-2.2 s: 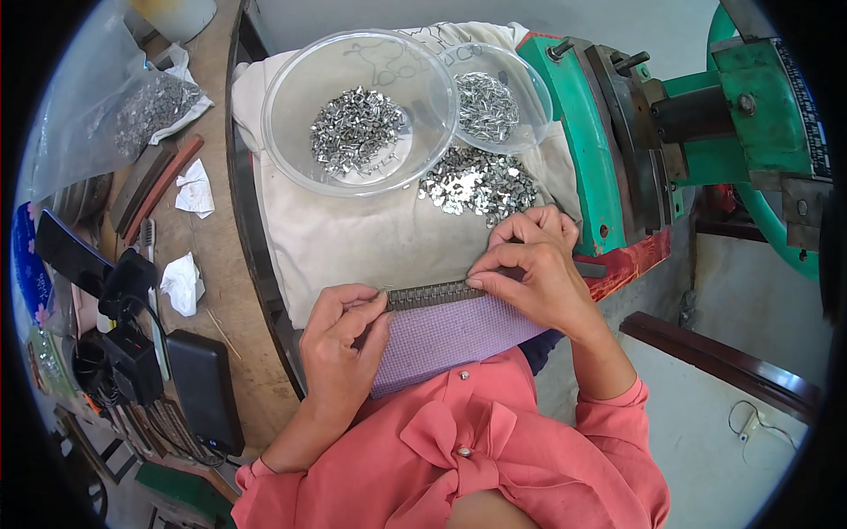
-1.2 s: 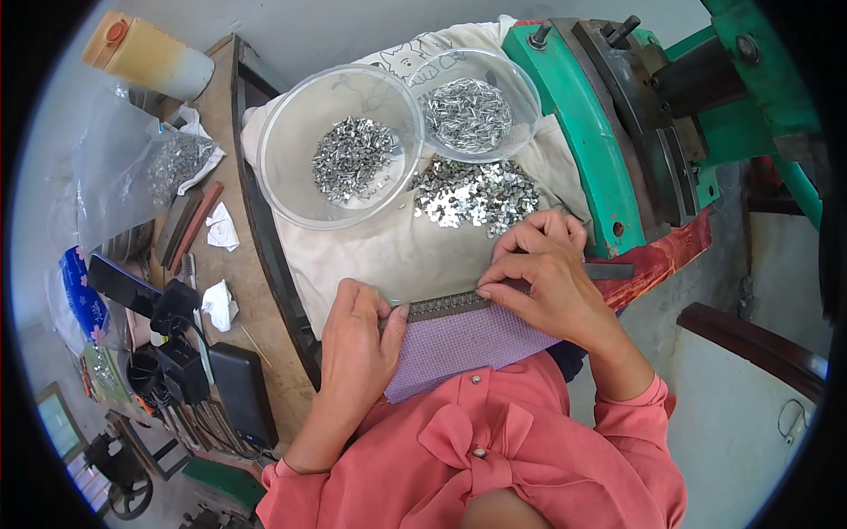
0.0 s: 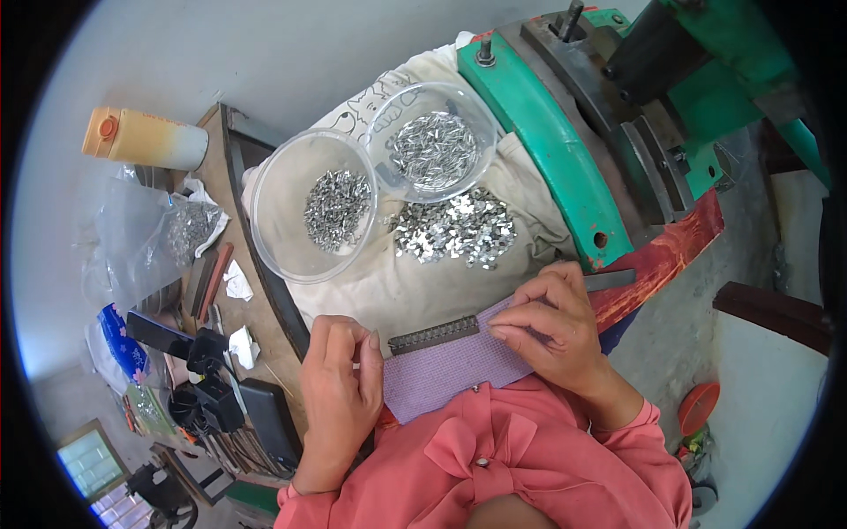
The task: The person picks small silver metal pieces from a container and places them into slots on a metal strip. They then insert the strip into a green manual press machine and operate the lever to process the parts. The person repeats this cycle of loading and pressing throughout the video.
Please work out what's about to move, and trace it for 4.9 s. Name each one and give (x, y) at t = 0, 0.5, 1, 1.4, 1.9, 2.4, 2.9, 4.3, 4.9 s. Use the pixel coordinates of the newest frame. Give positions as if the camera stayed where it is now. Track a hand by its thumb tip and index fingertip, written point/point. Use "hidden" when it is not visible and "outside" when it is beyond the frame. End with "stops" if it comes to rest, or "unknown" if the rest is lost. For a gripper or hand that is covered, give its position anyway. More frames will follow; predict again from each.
slotted dark metal strip: (434, 335) (434, 335) (434, 335) (434, 335) (434, 335) (434, 335) (423, 334) (547, 313) (676, 230)
flat plain steel bar: (606, 280) (606, 280) (606, 280) (605, 278) (605, 279) (578, 314) (422, 344) (570, 313) (687, 250)
left hand: (370, 333)/(362, 338) (400, 189)/(391, 185) (383, 336)/(373, 347) (394, 337)/(382, 343) (387, 283)/(373, 297) (371, 272)/(370, 272) (377, 345)/(376, 354) (475, 321)/(492, 298) (647, 190)/(654, 183)
right hand: (494, 333)/(499, 322) (539, 340)/(545, 330) (585, 304)/(592, 295) (606, 287)/(611, 276) (602, 294)/(611, 264) (577, 326)/(585, 300) (454, 352)/(441, 332) (586, 319)/(600, 300) (673, 268)/(688, 263)

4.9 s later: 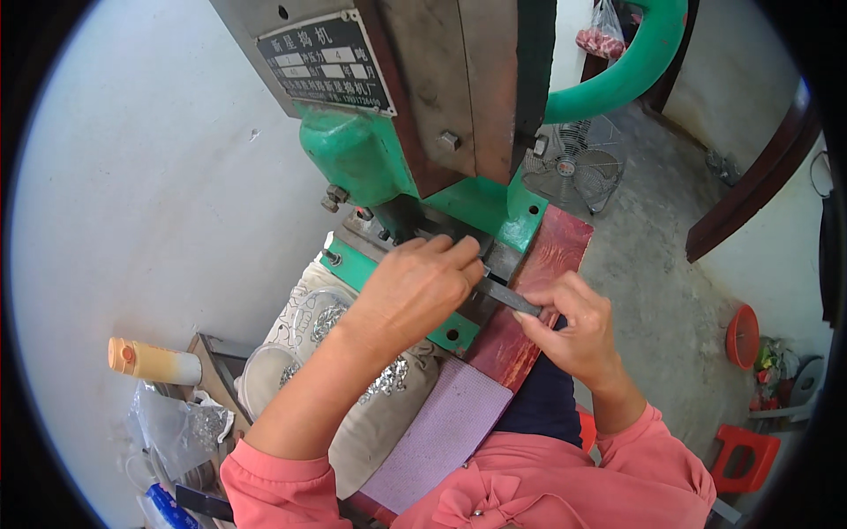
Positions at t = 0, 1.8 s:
slotted dark metal strip: (495, 291) (468, 266)
flat plain steel bar: (510, 298) (477, 263)
left hand: (454, 284)/(457, 275) (477, 315)/(462, 266)
right hand: (522, 312)/(529, 300) (478, 233)/(475, 235)

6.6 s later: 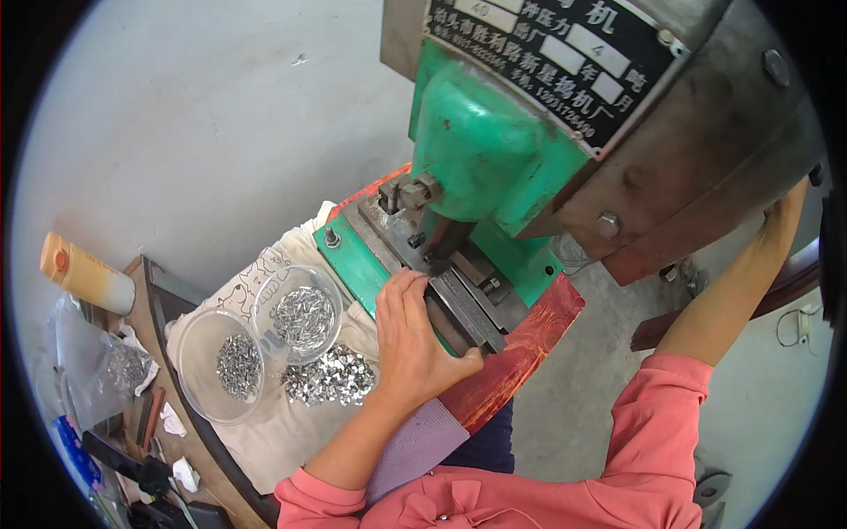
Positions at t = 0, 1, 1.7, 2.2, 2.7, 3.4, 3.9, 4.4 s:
slotted dark metal strip: (463, 312) (460, 314) (466, 312) (498, 340) (433, 431) (353, 435) stops
flat plain steel bar: (470, 308) (470, 311) (472, 311) (503, 341) (435, 428) (348, 441) (336, 446) (365, 456)
left hand: (465, 345)/(426, 275) (469, 355)/(427, 269) (467, 345)/(439, 274) (426, 329)/(420, 306) (387, 448)/(381, 406) (334, 461)/(326, 445) (336, 467)/(321, 448) (335, 467)/(315, 444)
right hand: (782, 120)/(774, 119) (490, 272)/(497, 296) (501, 302)/(512, 304) (505, 371)/(528, 373) (458, 447)/(473, 437) (383, 432)/(395, 414) (369, 445)/(353, 430) (383, 453)/(372, 441)

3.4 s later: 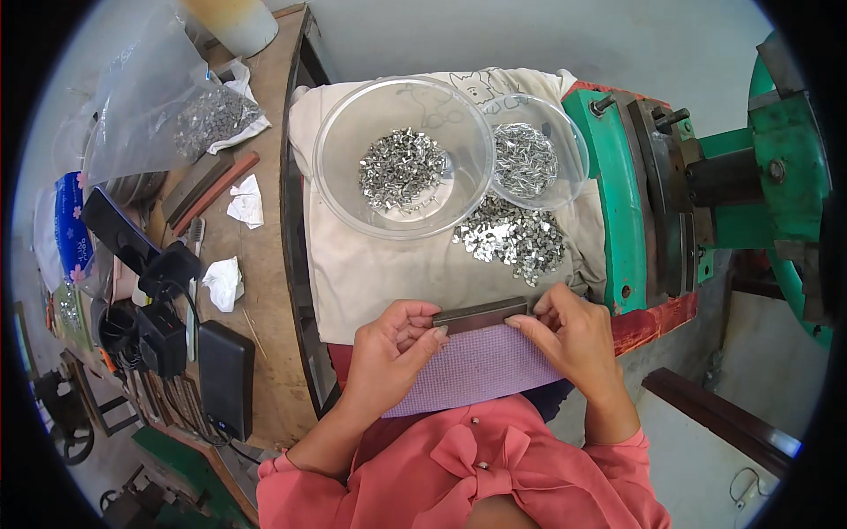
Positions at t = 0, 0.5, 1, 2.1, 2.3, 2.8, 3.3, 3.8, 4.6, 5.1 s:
slotted dark metal strip: (479, 313) (475, 311) (479, 313) (469, 312) (473, 314) (480, 314) (445, 318) (474, 315) (463, 358) (419, 250)
flat plain steel bar: (482, 319) (476, 321) (505, 348) (497, 348) (497, 348) (480, 339) (455, 318) (506, 347) (516, 349) (524, 351)
left hand: (437, 333)/(435, 310) (432, 341)/(430, 312) (433, 341)/(426, 304) (440, 337)/(433, 320) (440, 337)/(434, 318) (438, 339)/(438, 310) (437, 339)/(431, 307) (434, 339)/(424, 331) (435, 345)/(464, 347) (351, 286)/(382, 263)
right hand: (515, 326)/(537, 313) (498, 334)/(500, 310) (511, 351)/(514, 332) (457, 325)/(458, 311) (473, 321)/(476, 309) (464, 360)/(468, 348) (462, 329)/(456, 318) (487, 309)/(490, 289) (497, 359)/(491, 336) (531, 362)/(544, 326)

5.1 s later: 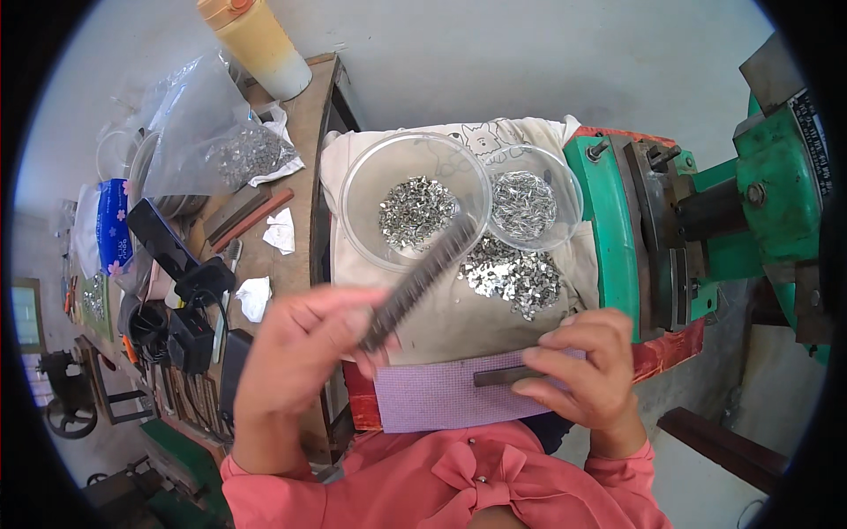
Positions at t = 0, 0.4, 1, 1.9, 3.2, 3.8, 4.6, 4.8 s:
slotted dark metal strip: (417, 283) (382, 169) (475, 389) (475, 387) (483, 387) stops
flat plain steel bar: (510, 376) (505, 378) (564, 366) (575, 362) stops
left hand: (359, 308)/(389, 293) (355, 209)/(359, 181) (450, 391)/(468, 388) (443, 406)/(442, 385) (458, 375)/(458, 370) (463, 370)/(457, 364) (218, 287)/(211, 281) (231, 295)/(224, 284)
right hand: (518, 387)/(526, 353) (509, 400)/(509, 376) (572, 376)/(579, 359) (506, 395)/(507, 376) (504, 325)/(509, 319) (489, 311)/(488, 301) stops

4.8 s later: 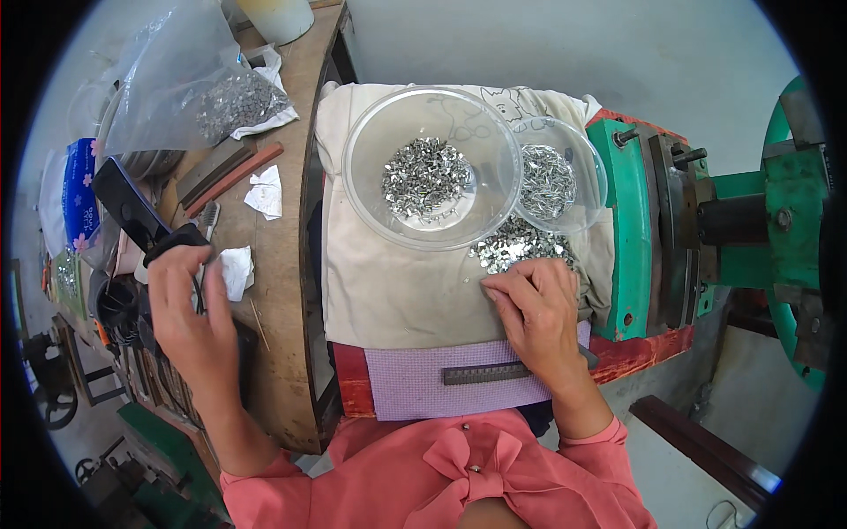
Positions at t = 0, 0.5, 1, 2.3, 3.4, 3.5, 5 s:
left hand: (208, 267)/(200, 254) (391, 321)/(394, 312) (419, 307)/(422, 289) (425, 305)/(427, 294) (424, 291)/(429, 270) (425, 288)/(431, 265) (432, 314)/(430, 305)
right hand: (494, 296)/(492, 285) (485, 299)/(479, 284) (476, 293)/(475, 282) (477, 295)/(480, 285) (472, 296)/(474, 288) (471, 295)/(473, 287) (474, 385)/(473, 375)

